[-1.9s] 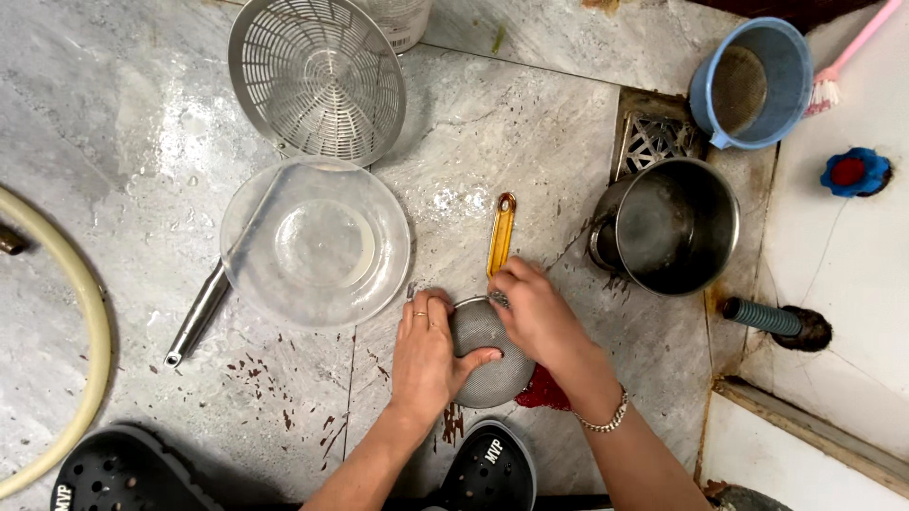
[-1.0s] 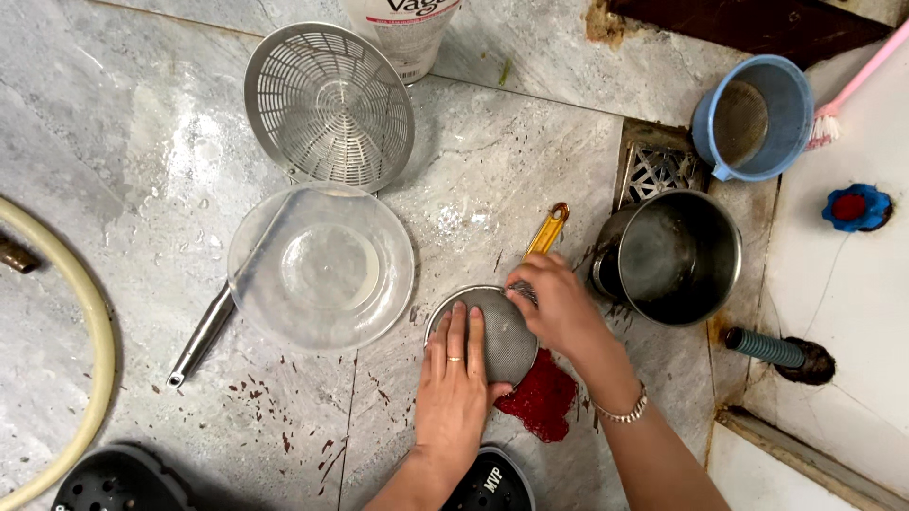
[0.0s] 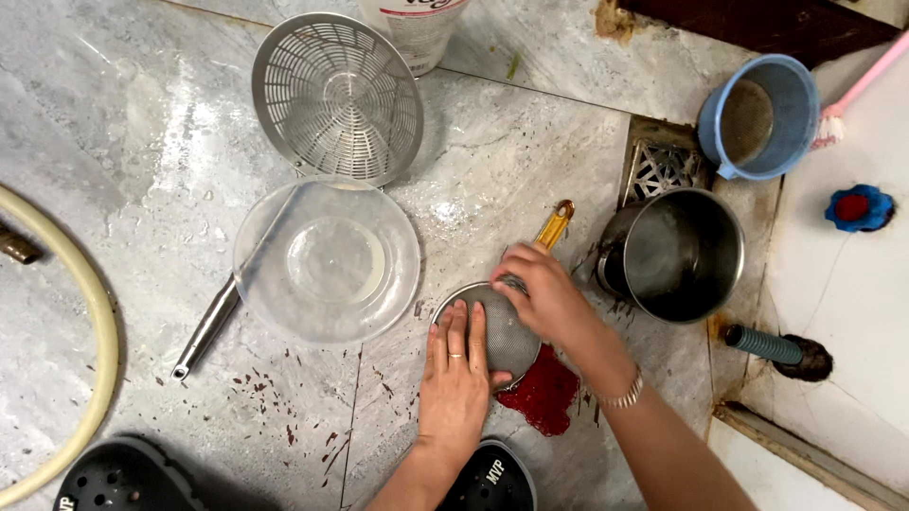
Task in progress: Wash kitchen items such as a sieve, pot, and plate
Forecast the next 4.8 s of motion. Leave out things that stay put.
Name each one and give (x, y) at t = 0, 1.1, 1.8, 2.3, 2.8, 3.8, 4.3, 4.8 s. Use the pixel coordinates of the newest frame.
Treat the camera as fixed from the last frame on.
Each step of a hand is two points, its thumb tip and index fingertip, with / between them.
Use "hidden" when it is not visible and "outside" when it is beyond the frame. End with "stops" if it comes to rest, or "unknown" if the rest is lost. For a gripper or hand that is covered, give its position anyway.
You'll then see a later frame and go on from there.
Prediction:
mesh sieve with yellow handle: (486, 338) (537, 341) (589, 353) (594, 383) (589, 398) (553, 354) (550, 336) (551, 224)
steel wool scourer: (513, 284) (618, 456) (633, 415) stops
red mesh dishcloth: (543, 393) (543, 393) (572, 427) (603, 360) (589, 372) (509, 307) (495, 316) (648, 233)
left hand: (512, 377)/(476, 306) (505, 268)/(522, 272) (471, 321)/(500, 304) (500, 390)/(482, 384) (499, 402)/(480, 412) (487, 369)/(466, 386) (484, 369)/(469, 376) (492, 281)/(479, 232)
right hand: (492, 289)/(493, 285) (604, 442)/(599, 429) (593, 425)/(599, 402) (610, 381)/(658, 345) (612, 371)/(623, 351) (534, 319)/(526, 303) (519, 329)/(522, 312) (671, 269)/(684, 235)

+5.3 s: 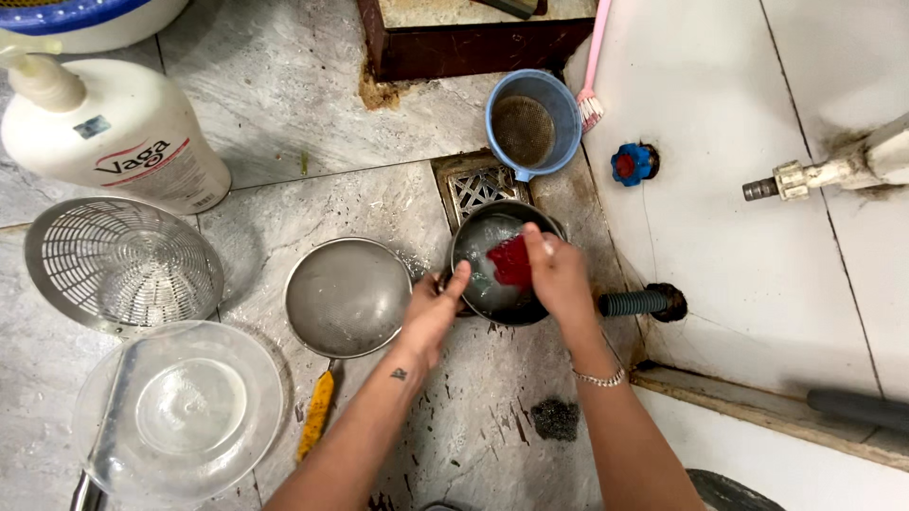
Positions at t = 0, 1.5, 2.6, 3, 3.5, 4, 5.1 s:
red mesh dishcloth: (511, 261) (454, 319) (474, 359) (485, 334) (479, 315) (463, 330) (486, 310)
dark two-handled metal pot: (506, 263) (499, 269) (499, 361) (503, 364) (496, 350) (507, 347) (509, 349)
left hand: (468, 260)/(459, 282) (488, 282)/(460, 273) (436, 332)/(444, 344) (441, 334)/(443, 355) (436, 337)/(433, 355) (443, 338)/(449, 365) (440, 356)/(453, 373)
right hand: (531, 228)/(525, 256) (468, 295)/(468, 268) (458, 403)/(450, 380) (490, 346)/(502, 341) (479, 311)/(490, 293) (474, 305)/(482, 327) (470, 295)/(494, 297)

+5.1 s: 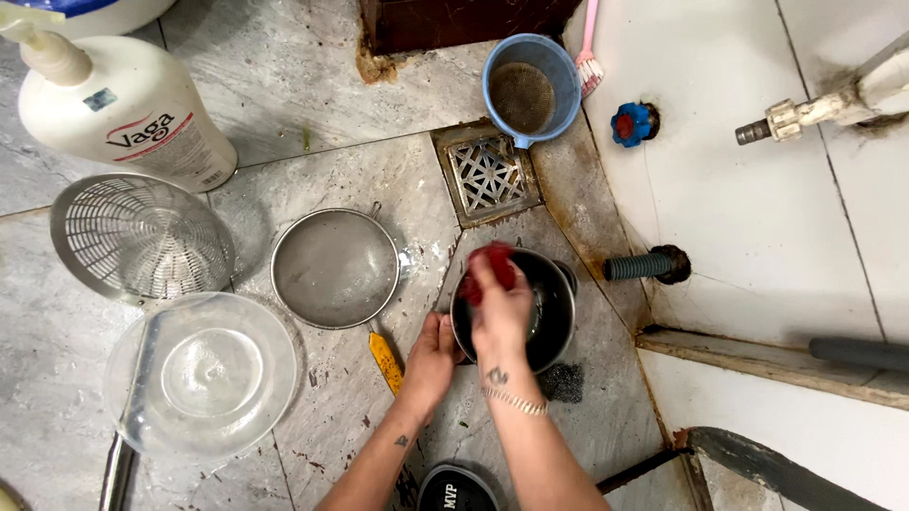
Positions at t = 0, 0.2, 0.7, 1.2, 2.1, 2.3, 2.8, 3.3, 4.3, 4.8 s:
red mesh dishcloth: (489, 271) (472, 293) (460, 279) (476, 313) hidden hidden (481, 349) (435, 367) (488, 315) (601, 342)
dark two-handled metal pot: (513, 309) (501, 299) (501, 291) (497, 272) (489, 283) (491, 286) (464, 331) (466, 325) (482, 317) (481, 308)
left hand: (446, 318)/(459, 335) (437, 303)/(452, 319) (439, 295)/(449, 311) (456, 256)/(453, 264) (514, 238)/(497, 228) (520, 225)/(504, 215) (449, 273)/(448, 282) (448, 276)/(451, 258) (459, 265)/(457, 246) (466, 379)/(477, 371)
right hand: (472, 256)/(496, 259) (477, 270)/(473, 265) (478, 261)/(472, 257) (462, 322)/(468, 298) (455, 305)/(441, 279) (444, 320)/(439, 297) (479, 335)/(492, 354) (426, 370)/(433, 382) (481, 341)/(489, 340) (613, 328)/(600, 324)

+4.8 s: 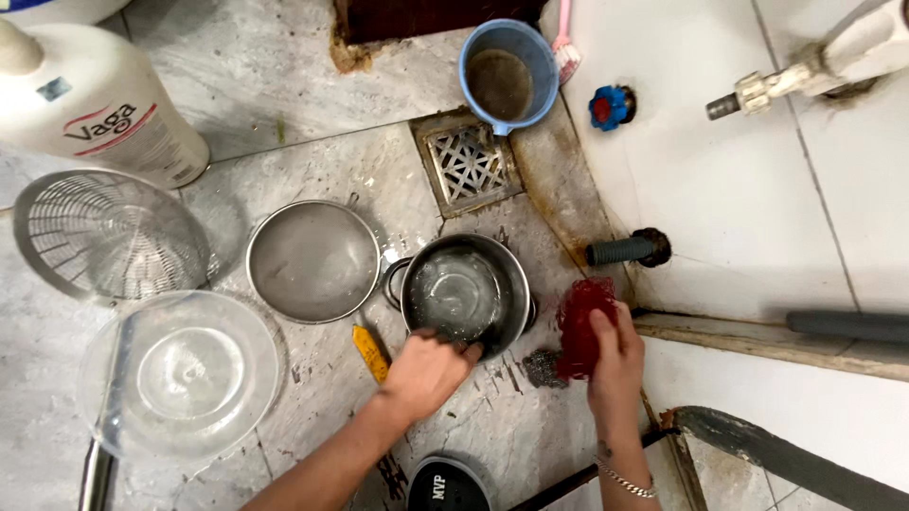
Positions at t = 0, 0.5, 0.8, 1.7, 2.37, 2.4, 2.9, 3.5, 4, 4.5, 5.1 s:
steel wool scourer: (543, 368) (543, 368) (543, 368) (543, 368) (543, 368) (543, 368) (543, 368) (543, 368) (543, 368) (536, 363) (530, 255)
red mesh dishcloth: (582, 325) (500, 258) (506, 245) (488, 248) (527, 281) (511, 273) (502, 232) (538, 263) stops
dark two-handled metal pot: (464, 297) (478, 313) (478, 308) (465, 324) (457, 295) (457, 298) (470, 304) (467, 257) (488, 215) (503, 200) (492, 195)
white faucet knob: (883, 35) (883, 35) (883, 35) (883, 35) (883, 35) (883, 35) (883, 35) (883, 35) (889, 34) (877, 62) (877, 62)
left hand: (451, 368)/(462, 360) (481, 300)/(474, 332) (491, 283)/(494, 311) (416, 266)/(438, 311) (391, 284)/(429, 281) (392, 285)/(432, 277) (399, 259)/(434, 287) (394, 223)/(431, 233) (418, 181)/(445, 196) (458, 171)/(447, 169) (500, 227)/(450, 164)
right hand: (593, 310)/(581, 307) (506, 285)/(500, 254) (520, 271)/(514, 244) (521, 271)/(503, 249) (501, 333)/(498, 292) (487, 332)/(484, 291) (515, 235)/(501, 227) (848, 54)/outside (862, 54)/outside (520, 371)/(529, 352) (502, 174)/(503, 138)

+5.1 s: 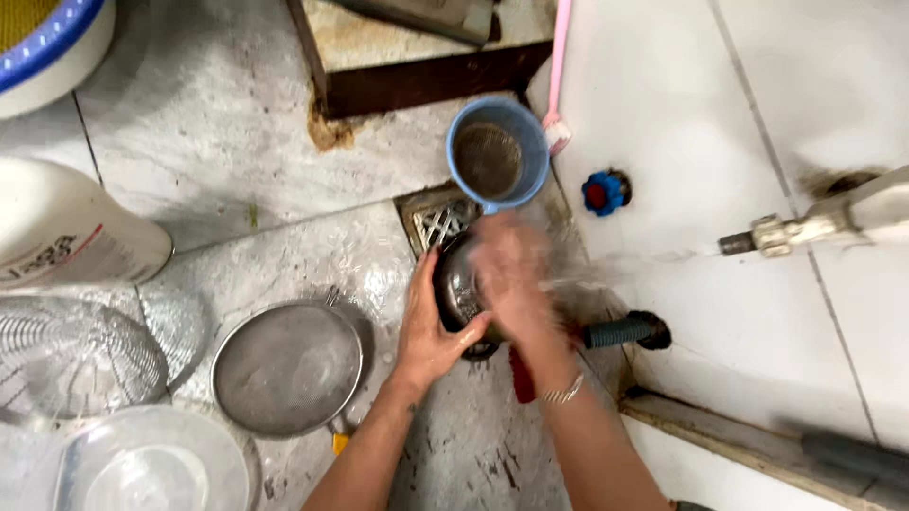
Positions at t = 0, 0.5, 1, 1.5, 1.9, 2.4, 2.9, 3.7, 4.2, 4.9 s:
steel wool scourer: (523, 367) (512, 247) hidden hidden hidden hidden (536, 301) (491, 330) (520, 314) (509, 322)
dark two-handled metal pot: (480, 285) (490, 282) (491, 290) (490, 289) (491, 296) (488, 293) (468, 286) (479, 311) (475, 321) (473, 343)
left hand: (489, 320)/(435, 251) (498, 337)/(443, 264) (438, 333)/(433, 265) (435, 324)/(434, 264) (426, 320)/(438, 260) (421, 317)/(434, 256) (430, 304)/(388, 256) (491, 346)/(477, 320) (491, 367)/(472, 352) (497, 341)/(478, 354)
right hand: (490, 267)/(490, 230) (506, 250)/(509, 223) (497, 275)/(493, 250) (501, 269)/(502, 237) (485, 334)/(476, 295) (541, 270)/(553, 241) (529, 282)/(547, 250) (476, 319)/(480, 297) (519, 283)/(503, 258) (513, 305)/(486, 279)

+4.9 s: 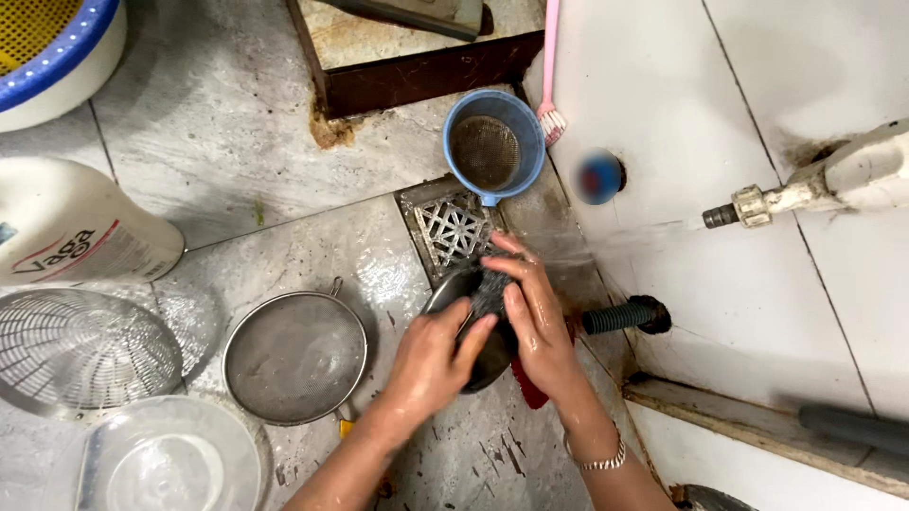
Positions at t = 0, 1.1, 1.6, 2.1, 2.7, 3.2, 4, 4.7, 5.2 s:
steel wool scourer: (493, 288) (554, 261) (545, 275) (549, 268) (549, 278) (562, 347) (547, 296) (558, 293) (520, 322)
dark two-handled metal pot: (473, 326) (496, 310) (491, 318) (494, 329) (478, 317) (479, 323) (475, 312) (470, 343) (447, 296)
left hand: (496, 324)/(478, 337) (500, 341)/(499, 322) (456, 317)/(479, 339) (427, 281)/(450, 298) (434, 263)/(415, 278) (424, 251)/(442, 291) (413, 286)/(426, 313) (397, 310)/(430, 313) (406, 296)/(440, 301)
right hand: (508, 286)/(482, 263) (560, 255)/(554, 224) (545, 278)/(540, 241) (548, 267)/(570, 260) (536, 265)/(545, 247) (528, 354)/(540, 315) (526, 282)/(544, 254) (547, 277)/(548, 268) (503, 320)/(526, 284)

